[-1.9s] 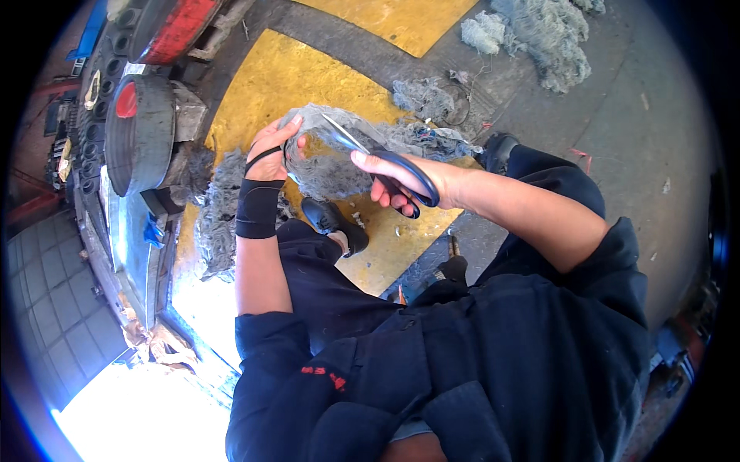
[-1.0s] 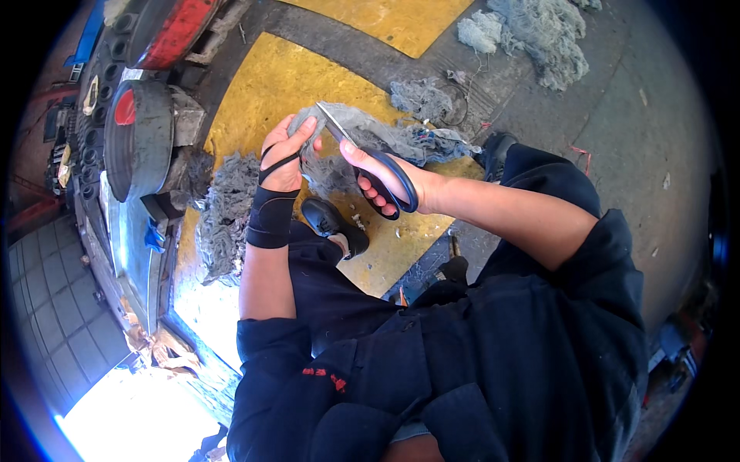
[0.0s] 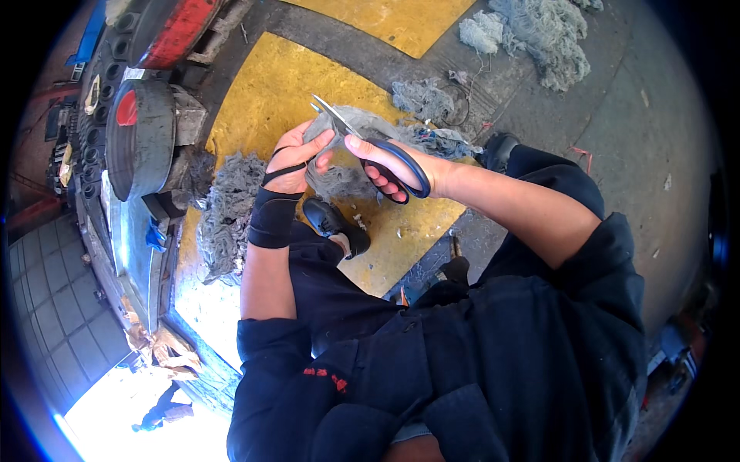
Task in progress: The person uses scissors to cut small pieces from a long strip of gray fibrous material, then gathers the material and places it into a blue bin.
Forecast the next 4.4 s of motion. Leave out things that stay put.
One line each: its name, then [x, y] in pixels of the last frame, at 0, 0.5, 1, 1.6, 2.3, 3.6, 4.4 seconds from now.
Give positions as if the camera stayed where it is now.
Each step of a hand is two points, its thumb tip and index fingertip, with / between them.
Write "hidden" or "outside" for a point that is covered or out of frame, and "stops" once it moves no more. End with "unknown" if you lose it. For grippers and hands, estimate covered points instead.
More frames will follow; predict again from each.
black-handled scissors: [362, 142] [397, 75] [374, 89] [368, 132] [394, 97] [396, 109] [377, 171]
gray fibrous piece: [338, 162] [333, 173] [320, 197] [268, 235] [308, 211] [343, 190] [340, 179]
gray fibrous strip with blue bits: [430, 141] [414, 146] [421, 161] [443, 184] [492, 218] [420, 171] [410, 150]
left hand: [329, 130]/[335, 130] [311, 123]/[325, 126] [224, 152]/[244, 140] [22, 244]/[31, 222] [204, 184]/[201, 172] [338, 156]/[336, 162] [334, 155]/[333, 153]
right hand: [352, 135]/[382, 173] [375, 102]/[399, 103] [377, 112]/[381, 108] [353, 147]/[380, 151] [397, 142]/[397, 121] [386, 130]/[409, 133] [371, 154]/[392, 211]

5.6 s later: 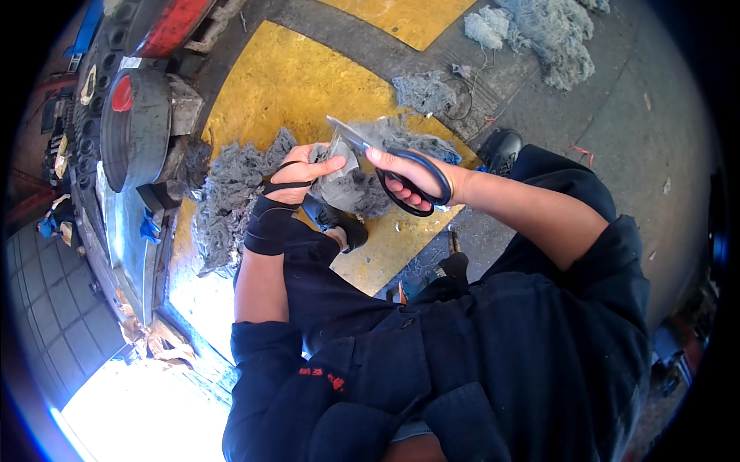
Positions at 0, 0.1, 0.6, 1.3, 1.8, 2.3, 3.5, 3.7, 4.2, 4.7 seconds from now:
black-handled scissors: [377, 155] [375, 152] [376, 178] [413, 93] [419, 85] [430, 73] [509, 55] [492, 54] [453, 42] [401, 65]
gray fibrous piece: [347, 179] [343, 180] [327, 182] [317, 151] [222, 165] [243, 169] stops
gray fibrous strip with blue bits: [416, 140] [416, 140] [416, 140] [416, 140] [416, 140] [416, 140] [431, 140] [453, 139] [573, 215] [250, 64]
left hand: [341, 157]/[347, 156] [335, 153]/[341, 152] [317, 142]/[324, 155] [261, 143]/[271, 126] [153, 189]/[145, 186] [176, 301]/[175, 312] [390, 134]/[379, 130] [362, 117]/[354, 115] [182, 59]/[206, 32] unknown
right hand: [370, 149]/[408, 187] [372, 143]/[407, 183] [367, 155]/[391, 216] [404, 63]/[402, 111] [414, 53]/[422, 95] [411, 51]/[423, 86] [472, 42]/[479, 66] [449, 47]/[455, 62] [443, 66]/[459, 62] [396, 101]/[398, 85]

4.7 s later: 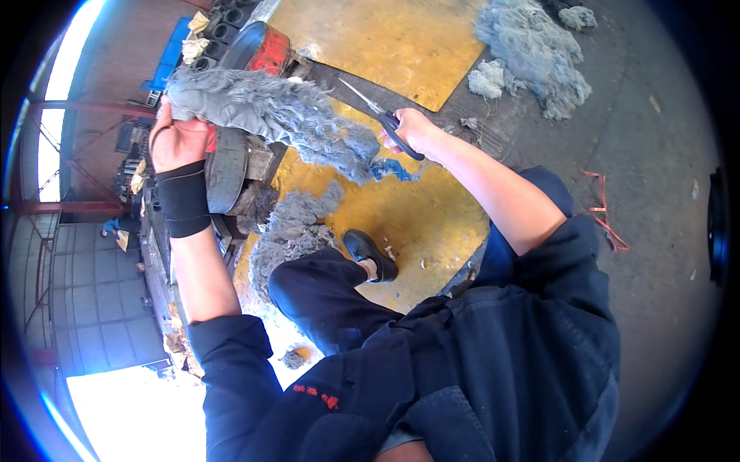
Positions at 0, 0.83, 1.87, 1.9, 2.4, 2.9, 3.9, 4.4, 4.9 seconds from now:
black-handled scissors: [386, 119] [361, 127] [368, 128] [369, 126] [385, 84] [377, 95] [343, 141] [359, 135] [357, 125]
gray fibrous strip with blue bits: [283, 118] [311, 99] [342, 163] [340, 161] [349, 143] [333, 146] [304, 160] [306, 162] [298, 163]
left hand: [162, 102]/[178, 82] [207, 120]/[222, 98] [274, 150]/[283, 150] [276, 148]/[287, 147] [323, 170]/[326, 145] [309, 151]/[310, 138] [296, 131]/[301, 131] [275, 139]/[278, 137] [270, 141]/[276, 138]
right hand: [384, 143]/[388, 133] [346, 143]/[363, 128] [375, 141]/[377, 126] [374, 139]/[378, 124] [380, 104]/[391, 95] [381, 117]/[392, 103] [341, 159]/[347, 147] [364, 147]/[371, 139] [349, 153]/[364, 136]

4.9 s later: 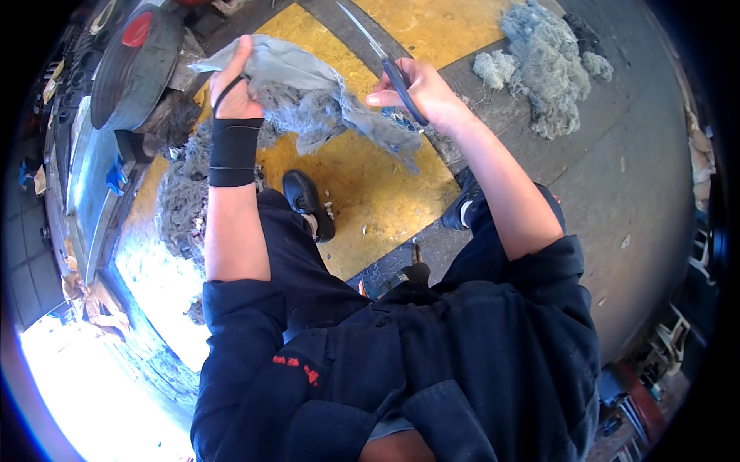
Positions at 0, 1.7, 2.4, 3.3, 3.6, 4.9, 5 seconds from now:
black-handled scissors: [390, 67] [433, 58] [402, 63] [436, 86] [398, 149] [396, 126] [395, 128]
gray fibrous strip with blue bits: [312, 98] [359, 104] [404, 135] [353, 133] [341, 134] [363, 120] [364, 121]
left hand: [244, 44]/[252, 42] [284, 64]/[286, 63] [383, 108]/[391, 84] [349, 102]/[347, 108] [340, 97]/[341, 102] [351, 92]/[356, 99] [352, 92]/[355, 100]
right hand: [368, 100]/[387, 84] [423, 85]/[427, 67] [395, 89]/[396, 80] [415, 93]/[417, 109] [390, 128]/[386, 186] [390, 114]/[398, 162] [387, 117]/[400, 163]

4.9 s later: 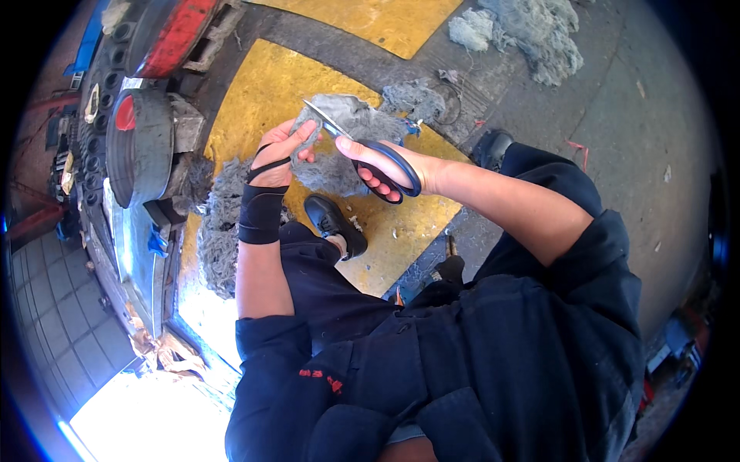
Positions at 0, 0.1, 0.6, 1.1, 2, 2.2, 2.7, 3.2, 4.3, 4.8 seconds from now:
black-handled scissors: [356, 144] [356, 146] [353, 143] [353, 137] [424, 27] [479, 18] [590, 60] [594, 39] [423, 80] [402, 168]
gray fibrous strip with blue bits: [333, 144] [333, 145] [332, 147] [332, 161] [353, 156] [341, 149] [306, 134] [376, 151] [406, 152] [356, 159]
left hand: [309, 123]/[319, 126] [310, 123]/[319, 127] [311, 129]/[313, 143] [317, 127]/[330, 118] [246, 138]/[250, 125] [192, 153]/[199, 152] [124, 241]/[132, 245] [205, 194]/[211, 201] [359, 172]/[360, 167] [324, 157]/[327, 131]
right hand: [341, 138]/[375, 176] [340, 142]/[378, 177] [340, 143]/[384, 175] [339, 134]/[380, 170] [419, 31]/[433, 34] [482, 13]/[488, 20] [591, 49]/[592, 52] [576, 23]/[578, 26] [398, 89]/[426, 101] [391, 182]/[426, 200]

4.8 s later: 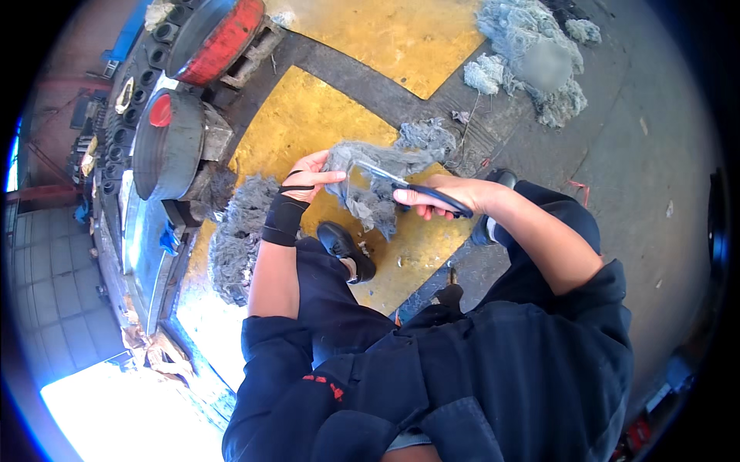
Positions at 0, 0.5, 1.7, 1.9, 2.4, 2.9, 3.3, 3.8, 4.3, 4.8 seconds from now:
black-handled scissors: [408, 186] [396, 182] [392, 185] [395, 187] [393, 184] [393, 188] [392, 192] [388, 189] [381, 170] [393, 152]
gray fibrous strip with blue bits: [370, 179] [367, 176] [367, 171] [368, 173] [367, 168] [367, 172] [369, 184] [372, 185] [369, 196] [373, 187]
left hand: [342, 174]/[348, 152] [354, 182]/[359, 153] [351, 181]/[354, 146] [352, 180]/[354, 145] [356, 177]/[355, 140] [358, 184]/[357, 142] [363, 198]/[369, 171] [367, 200]/[369, 177] [377, 201]/[383, 174] [362, 190]/[366, 162]
right hand: [397, 194]/[428, 217] [381, 181]/[413, 212] [381, 185]/[421, 213] [384, 184]/[411, 216] [385, 179]/[417, 213] [384, 186]/[415, 216] [384, 190]/[416, 220] [379, 189]/[412, 217] [378, 166]/[402, 201] [388, 189]/[390, 164]

